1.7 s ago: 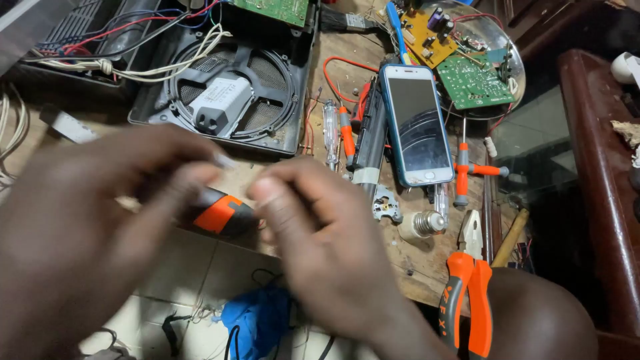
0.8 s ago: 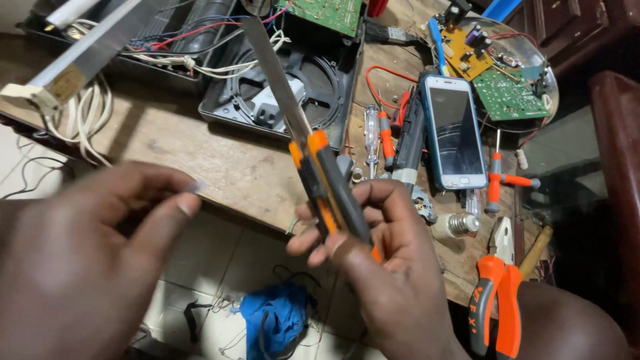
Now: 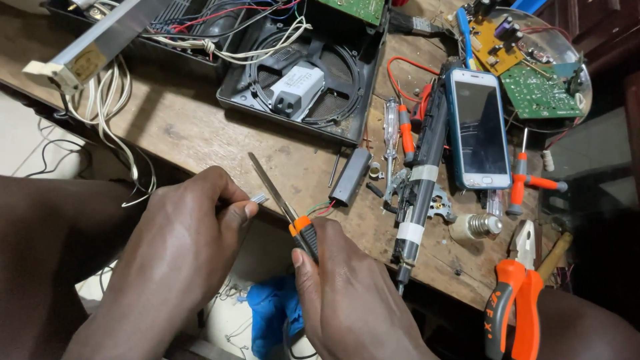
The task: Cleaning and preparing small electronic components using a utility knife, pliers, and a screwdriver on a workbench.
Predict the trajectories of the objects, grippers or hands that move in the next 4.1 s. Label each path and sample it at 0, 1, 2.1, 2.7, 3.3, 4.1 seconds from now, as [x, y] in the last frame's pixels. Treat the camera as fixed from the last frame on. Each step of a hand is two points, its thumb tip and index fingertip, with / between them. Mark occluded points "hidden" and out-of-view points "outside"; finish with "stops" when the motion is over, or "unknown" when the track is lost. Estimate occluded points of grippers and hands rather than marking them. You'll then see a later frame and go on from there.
orange and black utility knife: [305, 234] [292, 234] [298, 247] [296, 245] [292, 240] [350, 208]
translucent glue stick: [256, 200] [258, 202] [256, 196] [257, 195] [261, 189] [267, 179]
left hand: [247, 206]/[241, 214] [236, 205]/[240, 219] [248, 195]/[235, 219] [251, 192]/[237, 219] [251, 192]/[243, 211] [258, 171]/[254, 148]
right hand: [297, 255]/[309, 235] [284, 259]/[297, 250] [289, 268]/[299, 239] [289, 268]/[299, 241] [287, 265]/[294, 252] [303, 237]/[322, 209]

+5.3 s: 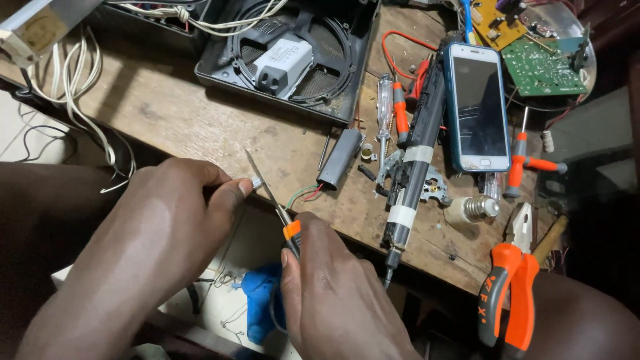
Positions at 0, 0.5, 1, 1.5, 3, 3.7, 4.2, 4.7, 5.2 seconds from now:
orange and black utility knife: [294, 237] [284, 236] [284, 240] [276, 234] [278, 231] [273, 232] [278, 218] [276, 217] [281, 226]
translucent glue stick: [254, 183] [250, 182] [249, 186] [249, 182] [247, 181] [243, 175] stops
left hand: [244, 179]/[231, 214] [242, 179]/[231, 217] [238, 189]/[227, 225] [238, 189]/[213, 226] [237, 185]/[210, 171] [216, 176]/[220, 190] [216, 186]/[224, 186] [204, 177]/[222, 184] [224, 182]/[223, 186]
right hand: [282, 252]/[290, 231] [274, 255]/[290, 245] [273, 259]/[293, 245] [272, 249]/[288, 251] [271, 250]/[290, 249] [269, 260]/[286, 253] [298, 268]/[297, 268] [288, 252]/[292, 245] [279, 250]/[303, 215]

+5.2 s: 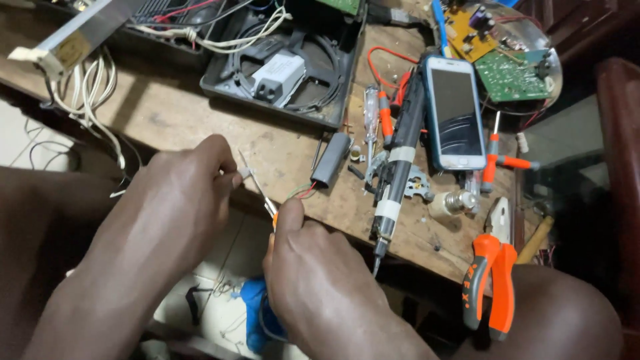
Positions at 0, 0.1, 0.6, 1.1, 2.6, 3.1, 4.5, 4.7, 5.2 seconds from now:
left hand: [225, 181]/[223, 185] [228, 184]/[224, 189] [237, 180]/[221, 183] [221, 175]/[215, 190] [219, 178]/[223, 183] [219, 186]/[218, 185] [229, 191]/[226, 203] [226, 192]/[221, 215] [213, 196]/[217, 212]
right hand: [274, 242]/[296, 212] [275, 240]/[291, 227] [270, 242]/[286, 227] [273, 242]/[291, 223] [268, 242]/[285, 240] [269, 240]/[286, 241] [286, 248]/[295, 243] [280, 244]/[301, 206] [274, 242]/[295, 223]

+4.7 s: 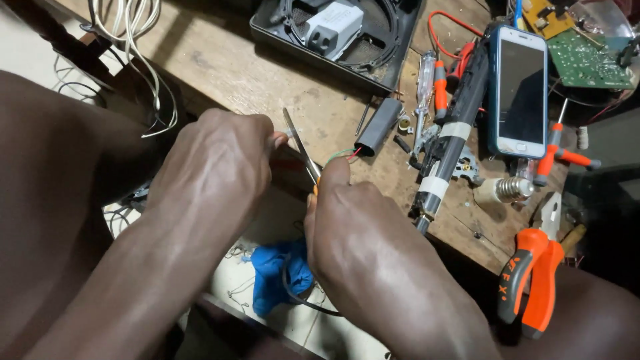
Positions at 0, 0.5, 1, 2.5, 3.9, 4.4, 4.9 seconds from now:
orange and black utility knife: [316, 188] [314, 190] [308, 175] [317, 195] [318, 187] [326, 204] [320, 194]
left hand: [266, 143]/[257, 168] [252, 147]/[252, 166] [246, 149]/[257, 151] [254, 143]/[260, 163] [276, 137]/[264, 164] [275, 138]/[263, 167] [262, 138]/[256, 173]
right hand: [317, 206]/[339, 170] [312, 202]/[332, 187] [305, 183]/[321, 191] [311, 206]/[327, 220] [307, 201]/[327, 193] [318, 218]/[336, 224] [312, 207]/[339, 172]

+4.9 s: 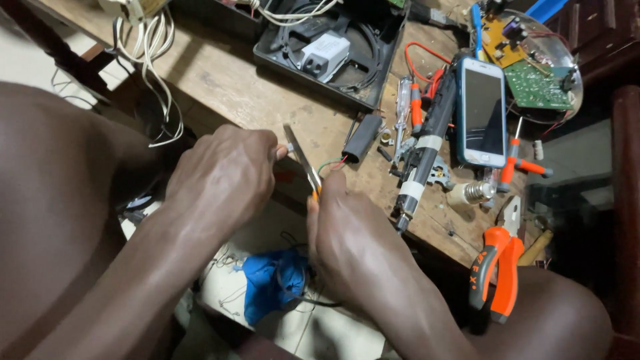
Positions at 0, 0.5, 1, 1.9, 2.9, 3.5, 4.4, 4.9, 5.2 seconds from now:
left hand: [267, 146]/[260, 176] [268, 155]/[270, 155] [281, 148]/[263, 184] [277, 145]/[274, 168] [278, 142]/[269, 181] [278, 142]/[263, 182] [269, 145]/[266, 159] [278, 150]/[273, 163] [279, 144]/[271, 170]
right hand: [309, 206]/[332, 176] [311, 201]/[327, 195] [305, 201]/[322, 185] [311, 202]/[327, 204] [311, 205]/[330, 208] [313, 207]/[329, 212] [306, 202]/[323, 210] [305, 195]/[322, 186] [307, 200]/[323, 189]

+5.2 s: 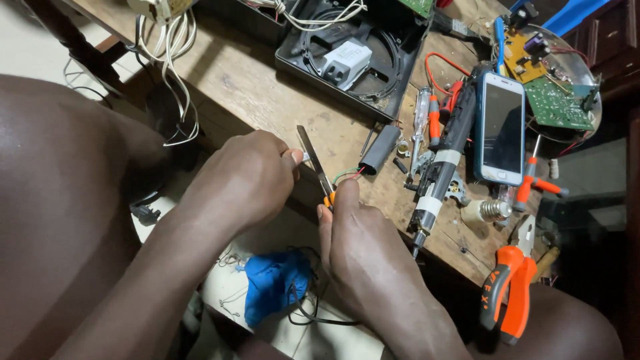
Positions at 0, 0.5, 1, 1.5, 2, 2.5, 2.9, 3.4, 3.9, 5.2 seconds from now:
orange and black utility knife: [330, 202] [334, 213] [326, 201] [326, 198] [335, 210] [328, 197] [335, 199] [392, 163] [374, 146] [293, 91]
translucent glue stick: [304, 156] [304, 157] [304, 156] [303, 156] [304, 159] [302, 158] [311, 160] [324, 155] [334, 139] hidden
left hand: [296, 154]/[285, 179] [296, 154]/[283, 175] [273, 171]/[287, 181] [275, 167]/[290, 169] [288, 164]/[282, 180] [293, 165]/[280, 185] [303, 164]/[289, 177] [325, 163]/[325, 150] [334, 143]/[337, 141] [345, 128]/[339, 136]
right hand: [320, 211]/[336, 200] [325, 221]/[343, 233] [321, 206]/[336, 212] [319, 203]/[339, 205] [326, 218]/[345, 228] [321, 204]/[340, 210] [325, 211]/[342, 214] [370, 184]/[381, 165] [369, 180]/[377, 131] [555, 191]/[572, 231]

